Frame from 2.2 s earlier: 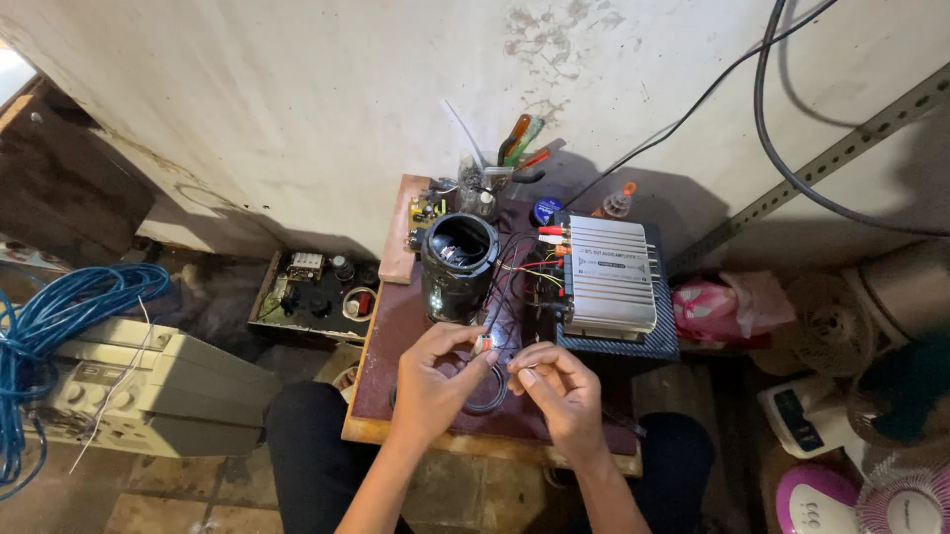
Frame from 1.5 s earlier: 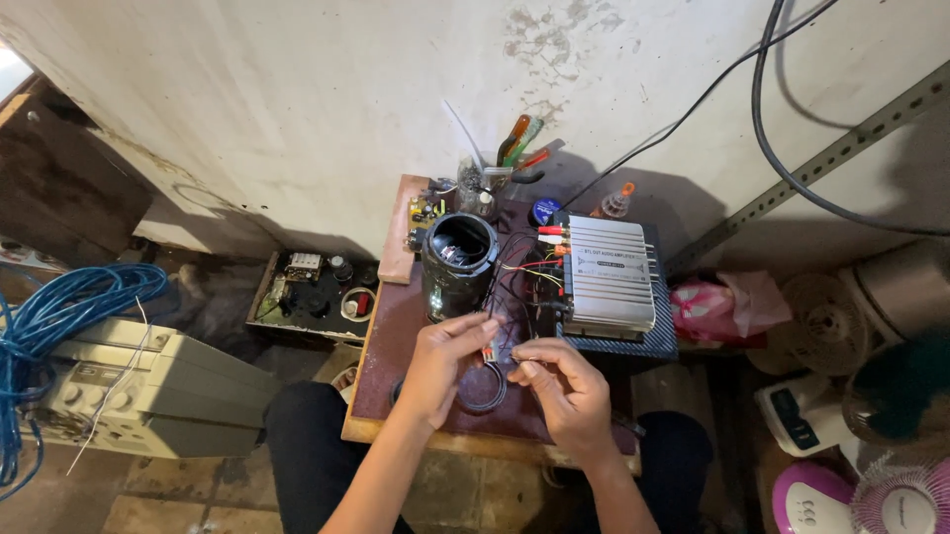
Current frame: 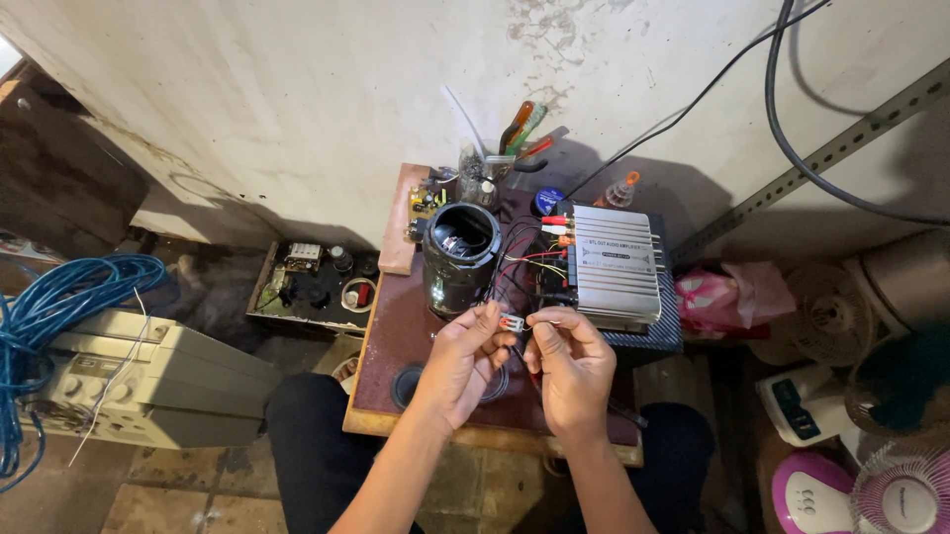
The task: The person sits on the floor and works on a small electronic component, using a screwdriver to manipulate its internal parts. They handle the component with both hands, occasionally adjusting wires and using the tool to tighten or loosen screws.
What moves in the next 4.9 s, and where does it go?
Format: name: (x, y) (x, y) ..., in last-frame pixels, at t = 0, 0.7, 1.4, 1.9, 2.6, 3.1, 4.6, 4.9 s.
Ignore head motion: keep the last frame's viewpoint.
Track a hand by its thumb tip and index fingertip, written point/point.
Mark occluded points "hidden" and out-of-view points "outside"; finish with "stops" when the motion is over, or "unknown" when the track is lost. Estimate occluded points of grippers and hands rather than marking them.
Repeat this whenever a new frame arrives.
grey lever wire connector with orange levers: (511, 323) (511, 322) (512, 322) (514, 322) (512, 322) (510, 323) (491, 340) (479, 338)
left hand: (498, 308)/(501, 311) (494, 305)/(507, 309) (493, 303)/(505, 302) (498, 308)/(508, 313) (496, 309)/(493, 299) (496, 310)/(497, 295) (479, 331)/(500, 319) (519, 329)/(518, 315)

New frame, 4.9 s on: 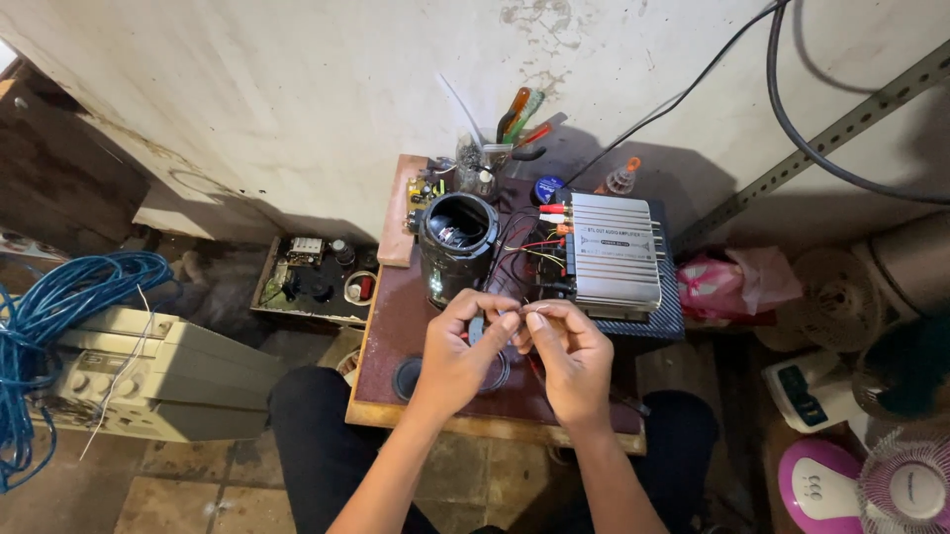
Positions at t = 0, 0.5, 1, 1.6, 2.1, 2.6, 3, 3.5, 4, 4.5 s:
grey lever wire connector with orange levers: (477, 328) (481, 326) (468, 320) (501, 327) (509, 303) stops
thin red and black wire lead: (522, 311) (521, 314) (527, 317) (543, 312) (539, 316) stops
left hand: (517, 318)/(516, 304) (511, 310)/(514, 320) (491, 298)/(498, 304) (490, 323)/(509, 283) (496, 299)/(505, 274) (492, 298)/(500, 274) (495, 301)/(500, 275) stops
right hand: (535, 318)/(530, 317) (534, 319)/(527, 322) (541, 321)/(534, 323) (557, 317)/(548, 311) (553, 323)/(547, 321) (550, 322)/(549, 321) (544, 321)/(544, 319) (543, 319)/(544, 317) stops

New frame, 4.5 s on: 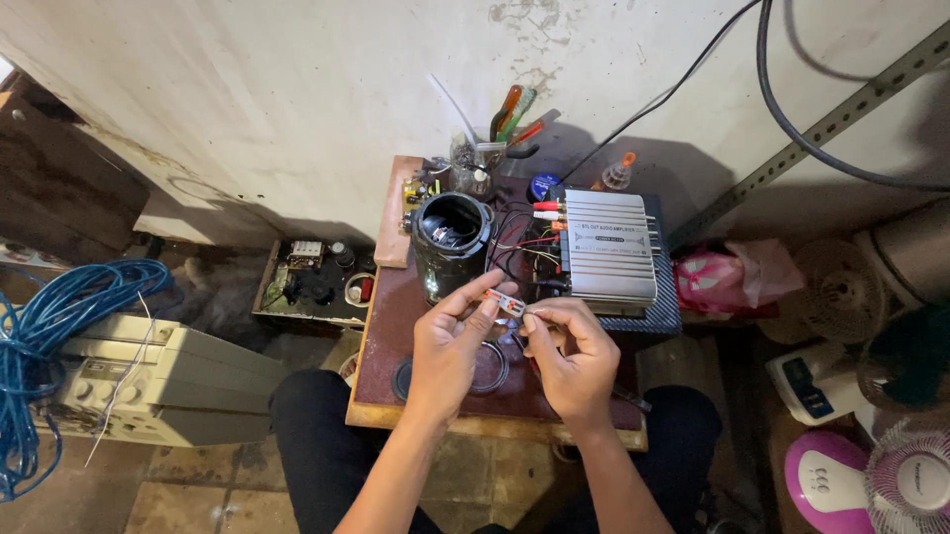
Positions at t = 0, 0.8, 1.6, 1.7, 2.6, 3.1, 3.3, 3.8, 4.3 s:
left hand: (493, 299)/(497, 270) (493, 300)/(498, 269) (503, 305)/(502, 273) (502, 304)/(501, 272) (504, 307)/(500, 270) stops

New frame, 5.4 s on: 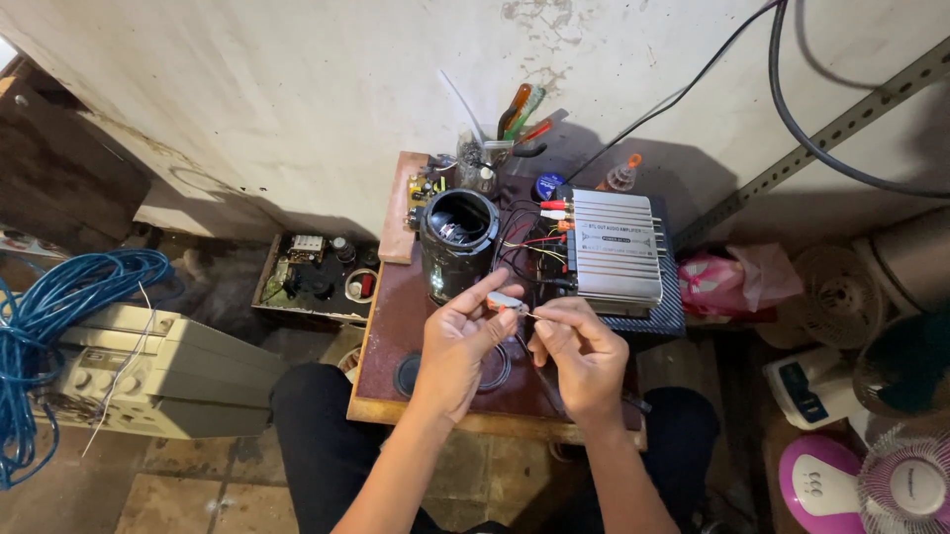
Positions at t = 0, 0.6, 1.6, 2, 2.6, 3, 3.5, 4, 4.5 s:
grey lever wire connector with orange levers: (505, 301) (496, 298) (496, 298) (497, 299) (493, 313) (493, 317) (493, 318) (502, 321) (501, 318)
thin red and black wire lead: (531, 314) (531, 308) (534, 309) (518, 316) (518, 331) (518, 339) (520, 340) (525, 345) (529, 343)
left hand: (515, 312)/(502, 271) (507, 306)/(490, 265) (505, 309)/(495, 267) (509, 310)/(492, 266) (504, 326)/(494, 280) (501, 334)/(494, 284) (499, 335)/(491, 285) (517, 336)/(477, 272) (509, 327)/(487, 274)
right hand: (539, 321)/(534, 313) (548, 316)/(549, 315) (545, 325)/(551, 305) (515, 330)/(517, 322) (526, 340)/(532, 338) (524, 340)/(528, 333) (532, 345)/(534, 342) (532, 356)/(531, 355) (543, 351)/(539, 347)

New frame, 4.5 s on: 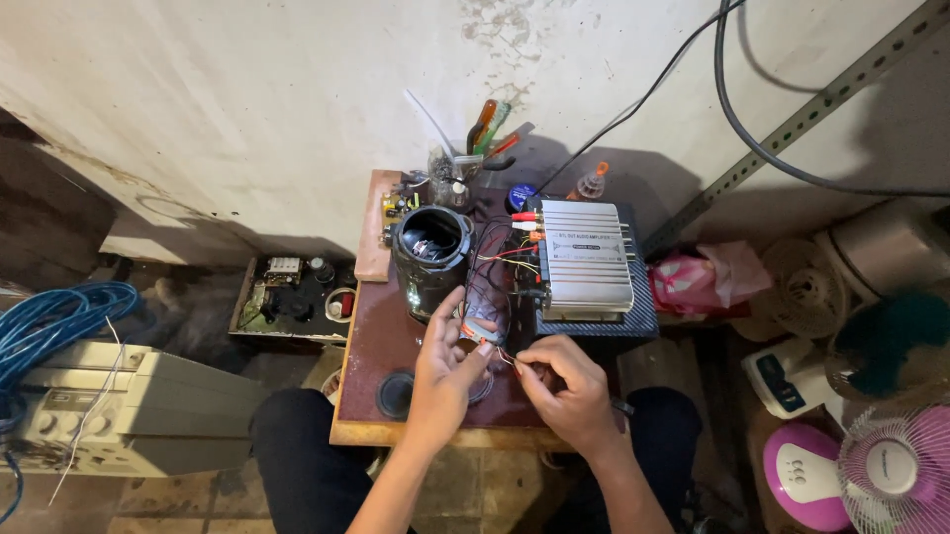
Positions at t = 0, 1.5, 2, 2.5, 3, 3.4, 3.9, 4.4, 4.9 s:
left hand: (487, 342)/(463, 289) (503, 352)/(478, 286) (504, 355)/(478, 287) (481, 333)/(479, 290) (478, 331)/(477, 290) (486, 342)/(479, 290) (494, 352)/(480, 291) stops
right hand: (522, 363)/(518, 359) (544, 354)/(544, 349) (517, 350)/(516, 349) (512, 343)/(523, 349) (503, 355)/(503, 348) (505, 354)/(501, 350) (515, 353)/(508, 344) (517, 351)/(515, 334) (517, 347)/(516, 323)

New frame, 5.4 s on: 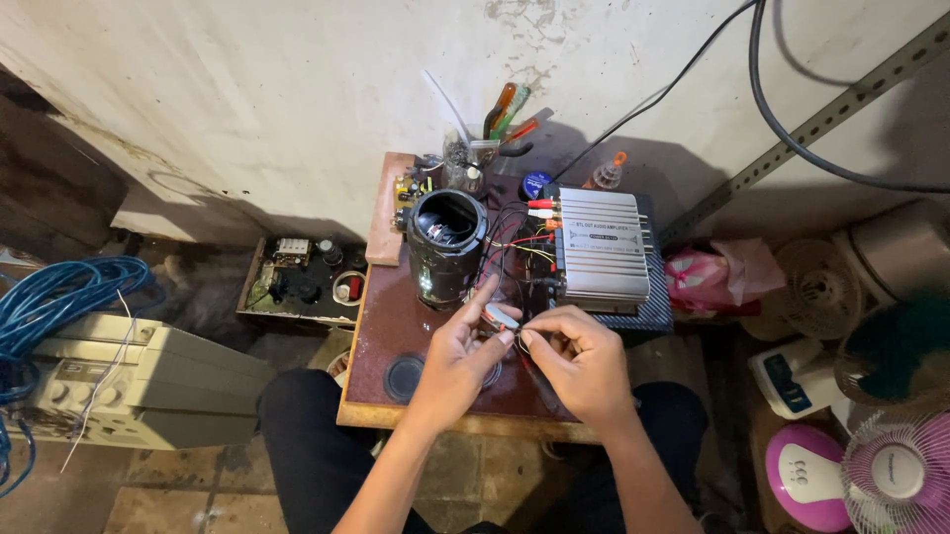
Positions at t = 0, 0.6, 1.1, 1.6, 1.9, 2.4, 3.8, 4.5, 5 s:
left hand: (509, 340)/(494, 276) (503, 329)/(497, 278) (509, 329)/(506, 284) (505, 332)/(499, 285) (506, 332)/(497, 283) (502, 328)/(479, 273) (496, 319)/(494, 284) (491, 314)/(484, 308) (503, 347)/(507, 347)
right hand: (528, 333)/(522, 326) (526, 331)/(518, 325) (524, 332)/(516, 326) (517, 335)/(511, 329) (521, 336)/(513, 330) (537, 330)/(526, 322) (524, 346)/(528, 331) (519, 341)/(517, 336) (507, 346)/(507, 339)

